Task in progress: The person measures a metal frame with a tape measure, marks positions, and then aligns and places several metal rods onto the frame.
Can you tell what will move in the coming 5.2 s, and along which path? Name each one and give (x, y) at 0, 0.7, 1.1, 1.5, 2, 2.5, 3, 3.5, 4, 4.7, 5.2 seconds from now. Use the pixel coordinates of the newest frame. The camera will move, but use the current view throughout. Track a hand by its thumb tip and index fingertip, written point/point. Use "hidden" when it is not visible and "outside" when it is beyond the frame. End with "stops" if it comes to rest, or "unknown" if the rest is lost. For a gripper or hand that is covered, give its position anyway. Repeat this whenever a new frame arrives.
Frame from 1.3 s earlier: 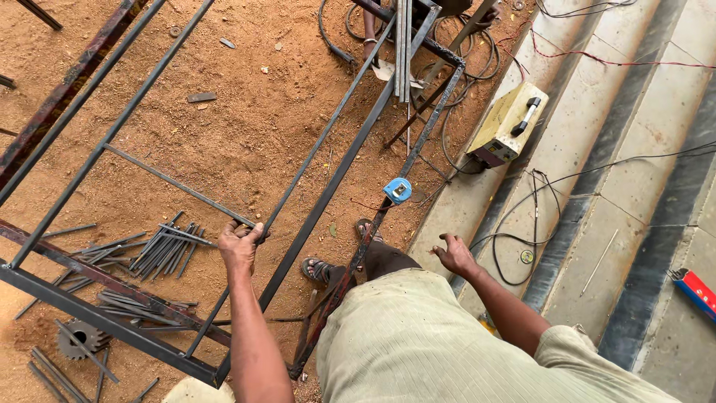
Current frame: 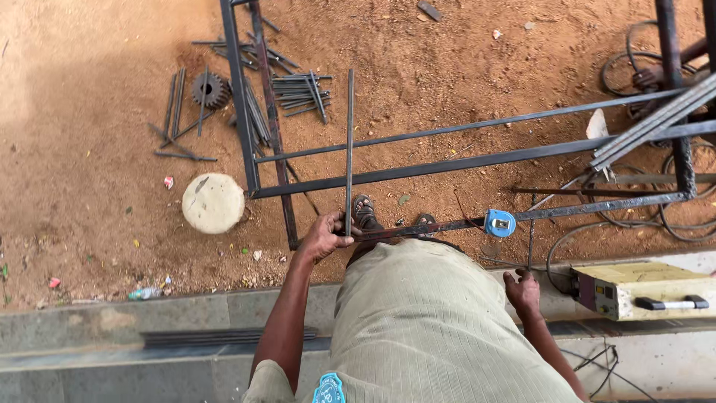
short grey metal rod: (349, 152) (281, 159) (292, 151) (293, 142) (285, 133) (292, 145) stops
left hand: (351, 242)/(354, 219) (343, 216)/(335, 205) (334, 208)/(325, 194) (323, 189)/(310, 181) (316, 192)/(299, 186) (324, 200)/(299, 203) (344, 200)/(309, 203) (341, 204)/(289, 196) (334, 206)/(285, 202) (354, 202)/(283, 195) (355, 204)/(293, 195)
right hand: (502, 268)/(518, 265) (506, 254)/(524, 250) (503, 264)/(517, 261) (491, 270)/(503, 269) (487, 282)/(497, 283) (500, 274)/(508, 276) (471, 277)/(478, 279) (465, 289)/(472, 292) (476, 293)/(481, 293) (498, 316)/(503, 317) (472, 366)/(473, 354)

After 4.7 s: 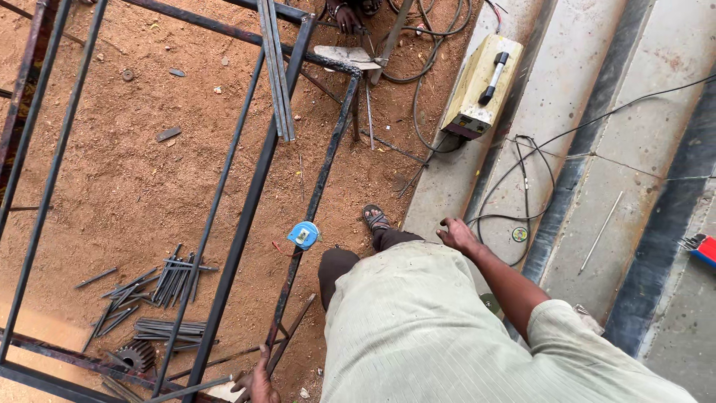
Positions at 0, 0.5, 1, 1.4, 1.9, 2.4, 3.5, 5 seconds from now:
left hand: (262, 336)/(230, 393) (263, 337)/(237, 381) (259, 337)/(237, 370) (255, 339)/(236, 380) (287, 333)/(271, 356) (336, 312)/(323, 313) (329, 296)/(334, 304) (351, 284)/(355, 289)
right hand: (436, 231)/(442, 222) (459, 290)/(455, 275) (467, 285)/(466, 272) (447, 235)/(447, 225) (420, 66)/(412, 76) (439, 124)/(429, 135) (450, 102)/(445, 107) (417, 107)/(423, 103)

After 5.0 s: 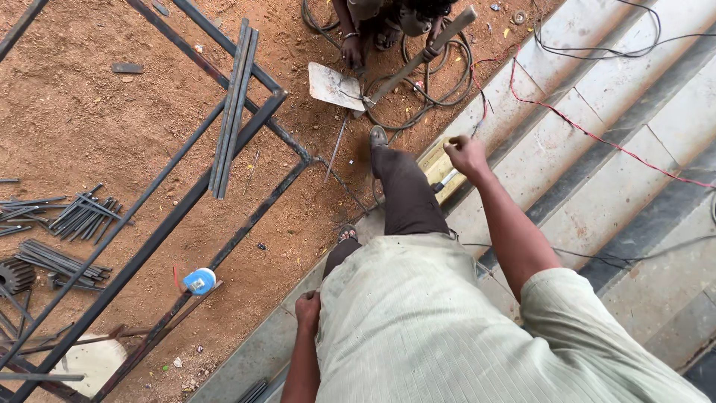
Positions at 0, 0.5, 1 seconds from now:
left hand: (319, 284)/(319, 288) (352, 194)/(345, 194) (354, 237)/(348, 242)

